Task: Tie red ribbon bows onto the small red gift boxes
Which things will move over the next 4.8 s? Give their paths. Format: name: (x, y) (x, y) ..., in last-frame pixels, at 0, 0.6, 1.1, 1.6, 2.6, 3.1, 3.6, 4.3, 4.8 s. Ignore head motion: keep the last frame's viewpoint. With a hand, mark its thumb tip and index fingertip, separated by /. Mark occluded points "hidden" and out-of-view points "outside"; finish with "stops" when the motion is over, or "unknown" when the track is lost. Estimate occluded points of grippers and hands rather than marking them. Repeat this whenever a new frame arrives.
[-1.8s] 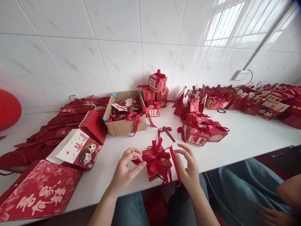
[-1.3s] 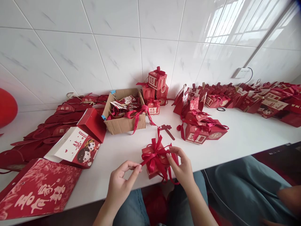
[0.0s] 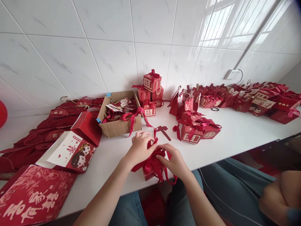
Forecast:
left hand: (156, 144)/(156, 143) (152, 149)/(155, 151) (152, 148)/(152, 151) (146, 148)/(145, 150) (146, 150)/(145, 154) (146, 149)/(145, 152) (136, 157)/(135, 156) (143, 159)/(140, 169) (141, 150)/(140, 152)
right hand: (159, 155)/(156, 146) (163, 152)/(162, 146) (165, 153)/(164, 149) (160, 153)/(153, 144) (157, 145)/(157, 148) (157, 146)/(157, 150) (162, 144)/(159, 140) (163, 159)/(155, 156) (156, 171)/(146, 162)

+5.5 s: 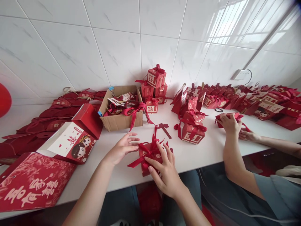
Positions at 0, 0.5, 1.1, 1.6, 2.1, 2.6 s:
left hand: (138, 145)/(138, 137) (135, 156)/(135, 162) (122, 163)/(122, 154) (126, 163)/(130, 156) (147, 136)/(150, 137) (150, 134)/(145, 137)
right hand: (153, 169)/(146, 158) (167, 156)/(164, 157) (161, 182)/(168, 189) (145, 179)/(171, 161) (142, 175)/(169, 154) (144, 168)/(164, 152)

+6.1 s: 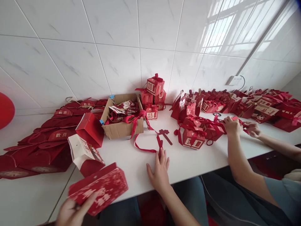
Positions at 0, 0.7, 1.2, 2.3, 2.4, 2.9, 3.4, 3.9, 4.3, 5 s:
red floral gift box with calligraphy: (100, 188) (151, 170) (151, 172) (151, 174) (151, 174) (151, 165) (153, 163) stops
gold handle strap: hidden hidden hidden hidden hidden (131, 134) (147, 187) (142, 191) (139, 199) (140, 196)
loose red ribbon: (150, 150) (155, 145) stops
left hand: (106, 187)/(102, 183) (146, 170)/(148, 163) (146, 169)/(148, 166) unknown
right hand: (150, 164)/(155, 151) (159, 166)/(166, 150) (157, 165)/(157, 160) (158, 163)/(157, 163) (157, 163)/(158, 163) (159, 155)/(159, 152) (150, 194)/(150, 174) (142, 200)/(139, 183) (145, 202)/(138, 194) (141, 202)/(143, 194)

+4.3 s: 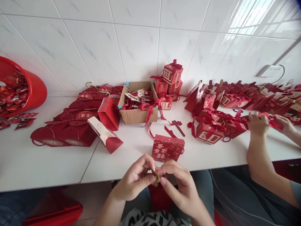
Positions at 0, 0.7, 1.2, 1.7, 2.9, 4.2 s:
gold handle strap: (157, 177) (158, 175) (157, 171) (156, 170) (158, 168) (165, 154)
left hand: (155, 175)/(152, 172) (156, 173)/(150, 174) (158, 171)/(159, 169) (156, 170)/(157, 168) (156, 167)/(149, 168) (165, 147)/(166, 148)
right hand: (162, 181)/(157, 173) (158, 180)/(160, 174) (158, 175)/(160, 171) (161, 171)/(158, 171) (160, 172)/(162, 168) (170, 153)/(168, 152)

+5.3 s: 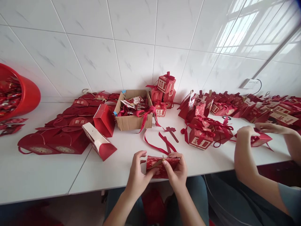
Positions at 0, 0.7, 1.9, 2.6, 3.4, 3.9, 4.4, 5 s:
red floral gift box with calligraphy: (161, 167) (157, 175) (160, 170) (159, 169) (159, 170) (178, 118) stops
white and red cartoon couple gift box: (100, 142) (100, 142) (100, 142) (100, 142) (100, 142) (100, 142) (93, 140) (138, 161)
gold handle strap: (158, 164) (143, 170) (149, 193) (143, 185) (144, 180) (182, 106) hidden hidden
left hand: (154, 166)/(147, 154) (141, 163)/(138, 151) (149, 189)/(157, 185) (151, 184)/(154, 185) (152, 179)/(151, 181) (128, 167)/(114, 147) (109, 141)/(85, 144) (129, 156)/(128, 150)
right hand: (165, 160)/(170, 159) (158, 179)/(165, 176) (160, 180)/(167, 182) (158, 182)/(164, 187) (159, 180)/(164, 184) (186, 110)/(190, 111) (168, 127)/(168, 127) (145, 153)/(148, 139)

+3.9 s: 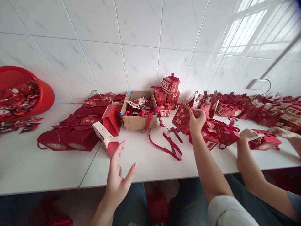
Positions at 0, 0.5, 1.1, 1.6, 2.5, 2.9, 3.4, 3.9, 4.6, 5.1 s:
white and red cartoon couple gift box: (106, 139) (102, 137) (144, 158) (151, 162) (154, 161) (154, 162) (154, 161) (156, 154) (159, 145) (159, 145)
left hand: (135, 163)/(123, 144) (116, 139)/(95, 141) (136, 153)/(134, 148) (143, 155)/(142, 151) (138, 119)/(139, 119) (142, 102)/(141, 100) (140, 106)/(139, 104) (144, 102)/(144, 102) (155, 174)/(153, 176) (155, 171)/(155, 171)
right hand: (191, 111)/(194, 112) (173, 127)/(173, 127) (151, 151)/(154, 137) (156, 152)/(160, 148) (160, 153)/(161, 153) (160, 153)/(160, 154) (160, 153)/(160, 154) (162, 146)/(161, 147) (155, 171)/(148, 164) (157, 166)/(155, 168)

